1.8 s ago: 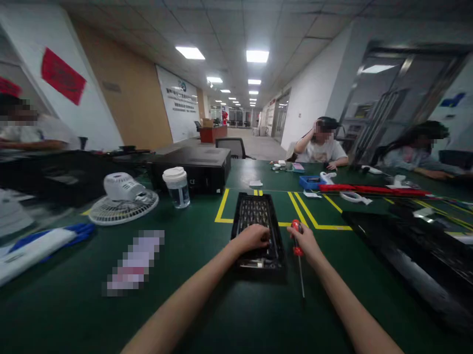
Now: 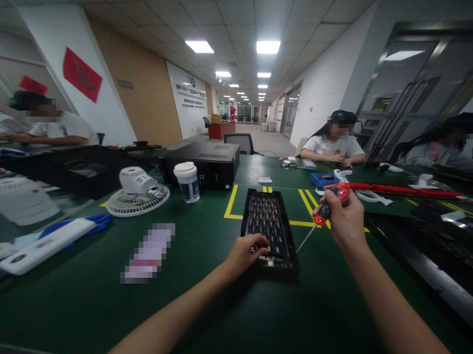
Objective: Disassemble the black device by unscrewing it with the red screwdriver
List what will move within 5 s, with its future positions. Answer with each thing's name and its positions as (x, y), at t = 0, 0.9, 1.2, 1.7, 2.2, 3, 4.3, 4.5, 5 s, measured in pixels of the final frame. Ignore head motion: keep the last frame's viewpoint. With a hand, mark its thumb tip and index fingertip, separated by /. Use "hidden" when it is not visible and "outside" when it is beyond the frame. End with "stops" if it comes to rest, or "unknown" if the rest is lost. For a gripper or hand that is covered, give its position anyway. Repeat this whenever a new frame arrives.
red and black screwdriver: (321, 218) (310, 230) (312, 226) (302, 222) (302, 224) (299, 225) (306, 218) (306, 214) (292, 215)
left hand: (269, 252)/(270, 246) (261, 244)/(262, 240) (257, 238)/(257, 235) (257, 240)/(256, 235) (256, 238)/(257, 235) (255, 237)/(257, 235) (253, 234)/(255, 233) (255, 243)/(257, 243) (258, 250)/(259, 252)
right hand: (327, 191)/(327, 188) (327, 210)/(321, 208) (332, 210)/(324, 207) (325, 217)/(326, 208) (323, 220)/(324, 210) (320, 223)/(321, 212) (326, 212)/(326, 205) (323, 202)/(324, 196) (297, 196)/(298, 190)

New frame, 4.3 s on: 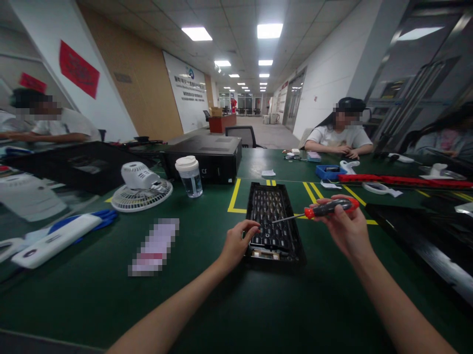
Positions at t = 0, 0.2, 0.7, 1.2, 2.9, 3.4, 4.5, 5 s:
red and black screwdriver: (314, 211) (314, 207) (299, 209) (293, 213) (288, 217) stops
left hand: (258, 228)/(260, 227) (261, 236)/(262, 237) (263, 244)/(265, 245) (264, 245)/(265, 246) (264, 245)/(264, 246) (263, 244)/(264, 246) (249, 229)/(251, 228) (249, 229)/(251, 228)
right hand: (336, 205)/(336, 198) (332, 194)/(334, 188) (304, 188)/(306, 182) (291, 198)/(292, 188) (282, 208)/(287, 196) (280, 208)/(288, 201) (302, 197)/(290, 193) (296, 200)/(292, 196)

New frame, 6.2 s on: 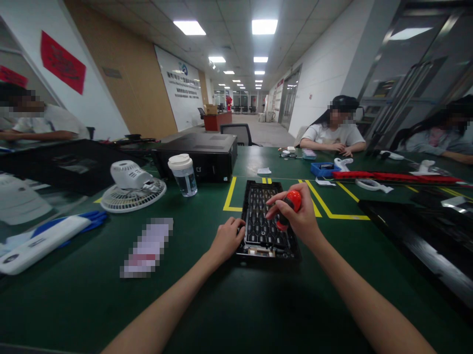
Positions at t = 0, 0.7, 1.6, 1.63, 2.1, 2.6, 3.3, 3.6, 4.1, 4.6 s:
right hand: (278, 200)/(292, 197) (282, 198)/(283, 196) (292, 195)/(287, 197) (292, 195)/(287, 197) (287, 198)/(290, 198) (282, 200)/(292, 199) (277, 203)/(295, 199) (275, 203)/(290, 199) (278, 199)/(276, 190) (278, 201)/(284, 199)

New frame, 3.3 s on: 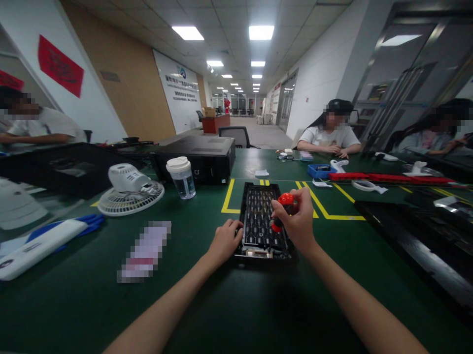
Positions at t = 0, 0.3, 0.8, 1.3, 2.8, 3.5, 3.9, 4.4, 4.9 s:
right hand: (273, 205)/(290, 201) (271, 204)/(286, 201) (274, 201)/(272, 192) (274, 202)/(280, 201) (290, 196)/(282, 200) (288, 198)/(284, 202) (287, 200)/(287, 201) (284, 201)/(288, 202) (277, 204)/(290, 203)

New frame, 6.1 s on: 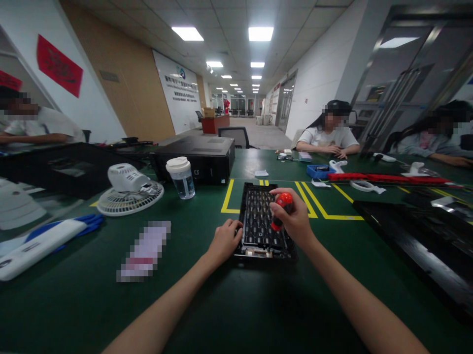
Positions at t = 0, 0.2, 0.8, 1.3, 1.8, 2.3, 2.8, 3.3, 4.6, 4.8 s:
right hand: (272, 204)/(272, 194) (273, 201)/(276, 199) (293, 194)/(280, 196) (291, 195)/(281, 195) (289, 197)/(282, 197) (287, 199)/(286, 200) (283, 200)/(290, 200) (275, 206)/(290, 200) (274, 205)/(277, 198) (278, 203)/(278, 199)

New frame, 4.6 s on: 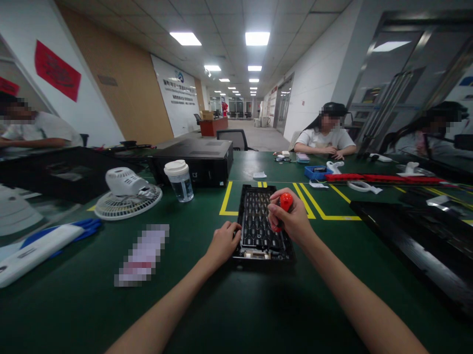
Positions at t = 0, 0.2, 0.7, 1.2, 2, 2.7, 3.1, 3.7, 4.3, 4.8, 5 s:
right hand: (271, 207)/(273, 200) (274, 204)/(274, 201) (290, 195)/(276, 196) (290, 195)/(277, 197) (287, 197)/(278, 197) (283, 200)/(282, 202) (282, 201)/(285, 204) (274, 205)/(287, 205) (272, 206)/(287, 204) (273, 203)/(268, 196) (276, 200)/(272, 195)

